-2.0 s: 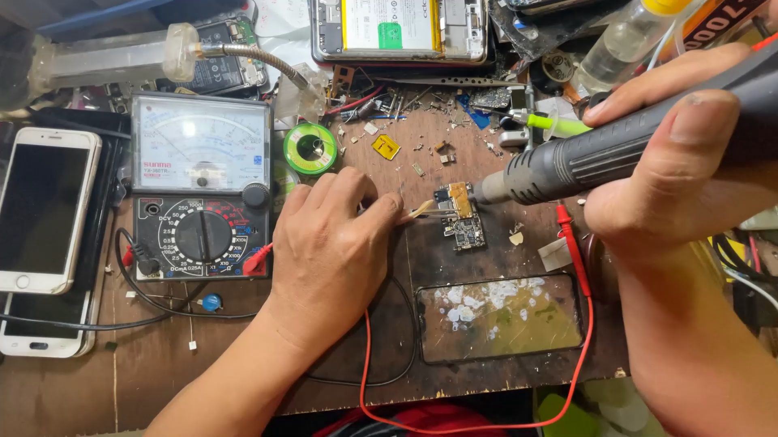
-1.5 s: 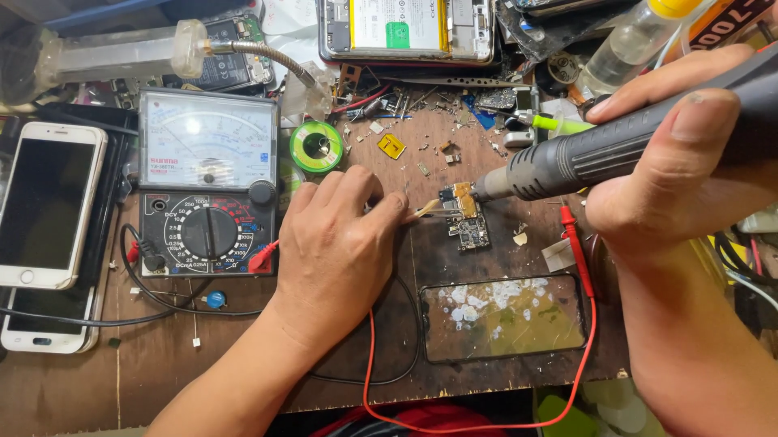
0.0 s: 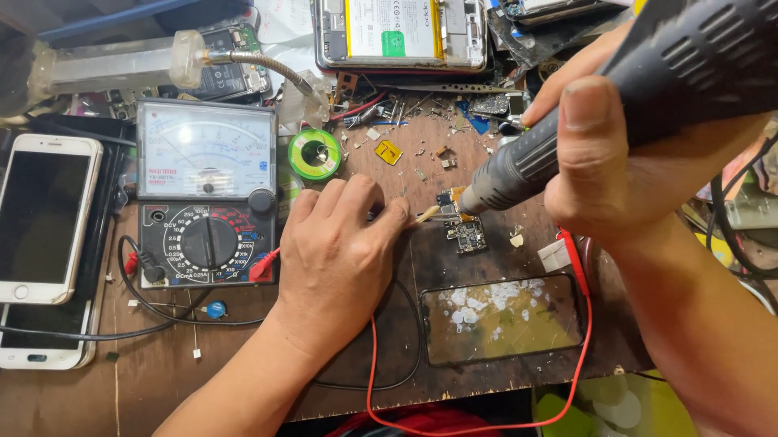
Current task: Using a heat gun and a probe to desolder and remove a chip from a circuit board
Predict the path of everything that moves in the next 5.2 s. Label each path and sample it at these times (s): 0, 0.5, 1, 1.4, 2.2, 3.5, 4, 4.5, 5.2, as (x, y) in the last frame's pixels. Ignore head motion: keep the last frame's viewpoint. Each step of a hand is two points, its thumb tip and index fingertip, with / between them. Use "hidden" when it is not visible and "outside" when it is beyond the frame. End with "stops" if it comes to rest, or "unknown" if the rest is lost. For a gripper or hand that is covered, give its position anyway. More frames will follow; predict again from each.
dark gray heat gun: (596, 121) (607, 93) (619, 93) (621, 126) (614, 112) (613, 113) (606, 92) (602, 123) (607, 123)
right hand: (577, 75)/(555, 134) (569, 41)/(641, 18) (597, 28)/(619, 48) (608, 73)/(581, 135) (603, 42)/(599, 110) (612, 37)/(585, 122) (601, 11)/(617, 11) (603, 56)/(571, 128) (621, 55)/(574, 124)

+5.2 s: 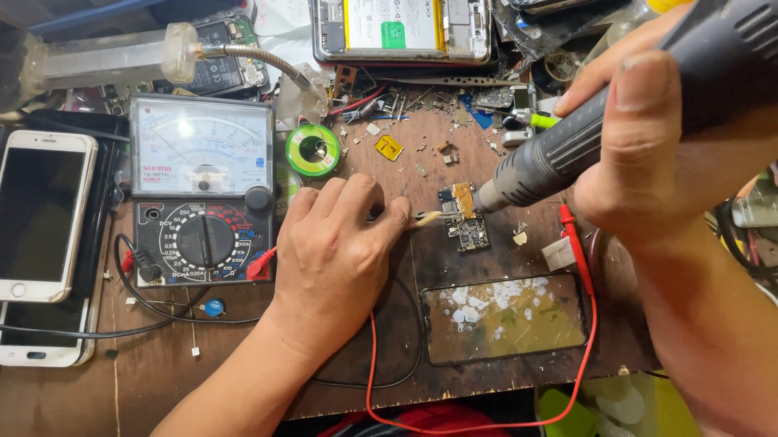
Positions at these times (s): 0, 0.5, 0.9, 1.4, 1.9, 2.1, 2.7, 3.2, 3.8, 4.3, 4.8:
dark gray heat gun: (614, 118) (607, 95) (617, 108) (614, 123) (619, 133) (619, 139) (621, 143) (617, 130) (618, 140) (621, 144) (614, 115)
left hand: (385, 203)/(394, 211) (389, 203)/(395, 213) (409, 206)/(393, 214) (394, 203)/(390, 218) (396, 206)/(389, 221) (397, 207)/(393, 217) (394, 207)/(393, 217) (391, 208)/(391, 220) (387, 207)/(393, 219) (388, 208)/(392, 218) (395, 206)/(390, 222)
right hand: (630, 45)/(580, 118) (602, 18)/(582, 115) (620, 36)/(583, 119) (657, 45)/(597, 117) (681, 52)/(600, 124) (677, 63)/(594, 128) (681, 71)/(596, 137) (687, 54)/(607, 127) (691, 64)/(600, 135) (687, 69)/(598, 142) (684, 33)/(599, 108)

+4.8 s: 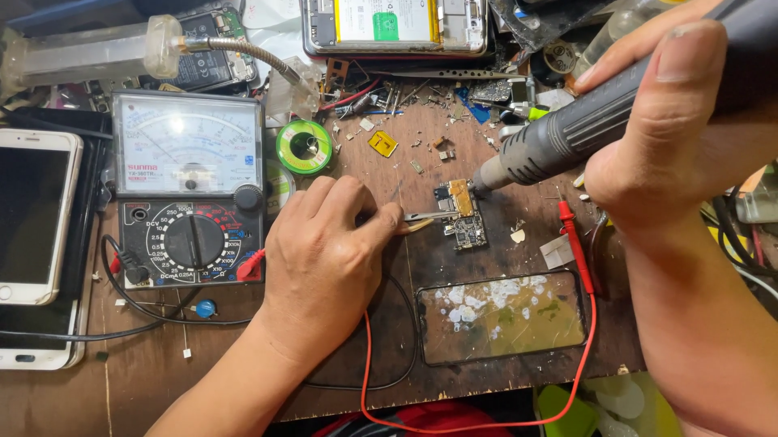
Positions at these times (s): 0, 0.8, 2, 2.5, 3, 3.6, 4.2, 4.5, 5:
dark gray heat gun: (614, 109) (634, 140) (640, 145) (633, 148) (634, 150) (634, 150) (632, 152) stops
metal tweezers: (413, 217) (416, 218) (454, 204) (417, 217) (414, 219) (420, 217) hidden hidden hidden
left hand: (389, 204)/(384, 221) (385, 202)/(385, 221) (425, 193)/(417, 230) (387, 206)/(391, 214) (388, 208)/(386, 224) (395, 208)/(387, 224) (439, 222)/(429, 210) (430, 196)/(415, 214) (430, 196)/(413, 222)
right hand: (689, 22)/(599, 102) (716, 63)/(614, 139) (710, 77)/(619, 145) (711, 74)/(615, 140) (714, 73)/(617, 140) (717, 70)/(615, 141) (722, 89)/(619, 149) (713, 91)/(610, 149) (709, 85)/(607, 148)

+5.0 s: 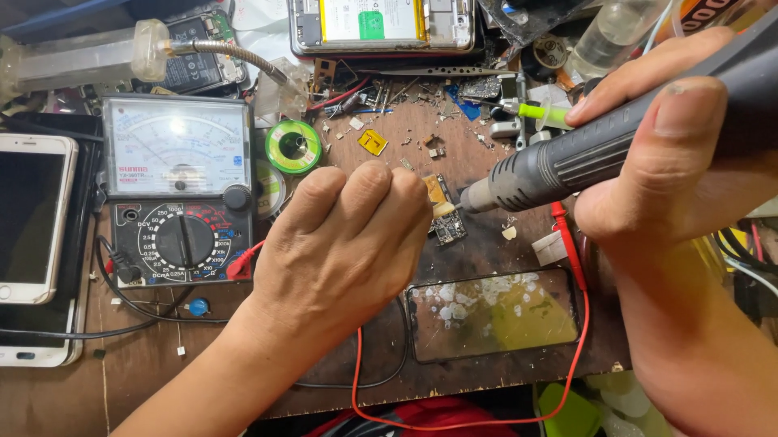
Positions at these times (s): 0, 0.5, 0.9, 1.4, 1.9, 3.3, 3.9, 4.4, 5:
dark gray heat gun: (608, 146) (606, 143) (602, 143) (601, 145) (604, 144) (619, 130) (613, 136) (610, 121) (587, 140)
left hand: (412, 191)/(398, 218) (413, 187)/(403, 225) (379, 203)/(371, 211) (360, 200)/(362, 219) (369, 202)/(364, 216) (370, 201)/(368, 216) (367, 201)/(369, 214) (374, 203)/(368, 220) (376, 202)/(358, 228)
right hand: (684, 74)/(591, 141) (679, 74)/(591, 143) (673, 73)/(595, 139) (674, 77)/(596, 138) (693, 69)/(601, 139) (681, 59)/(605, 145) (686, 66)/(590, 137) (691, 43)/(606, 124) (643, 64)/(576, 144)

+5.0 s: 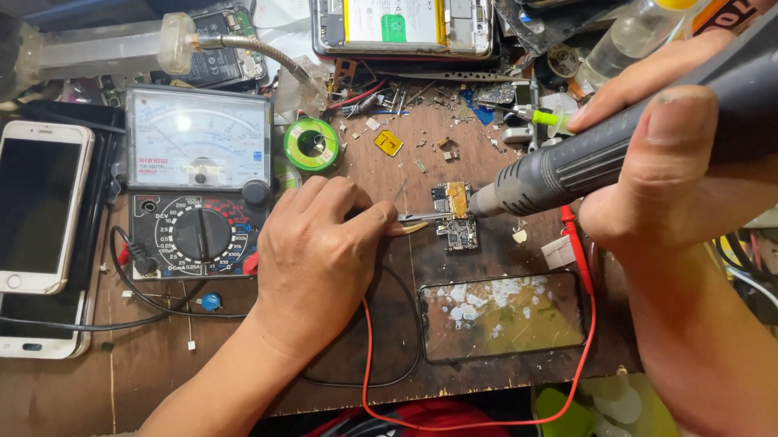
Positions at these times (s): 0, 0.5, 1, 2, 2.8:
dark gray heat gun: (608, 149) (578, 89) (571, 91) (567, 96) (570, 125)
left hand: (391, 203)/(372, 228) (397, 208)/(373, 228) (392, 205)/(376, 228) (365, 210)/(376, 228) (382, 207)/(379, 227)
right hand: (670, 79)/(594, 153) (569, 17)/(557, 107) (564, 10)/(557, 99) (587, 13)/(560, 99) (600, 49)/(555, 115)

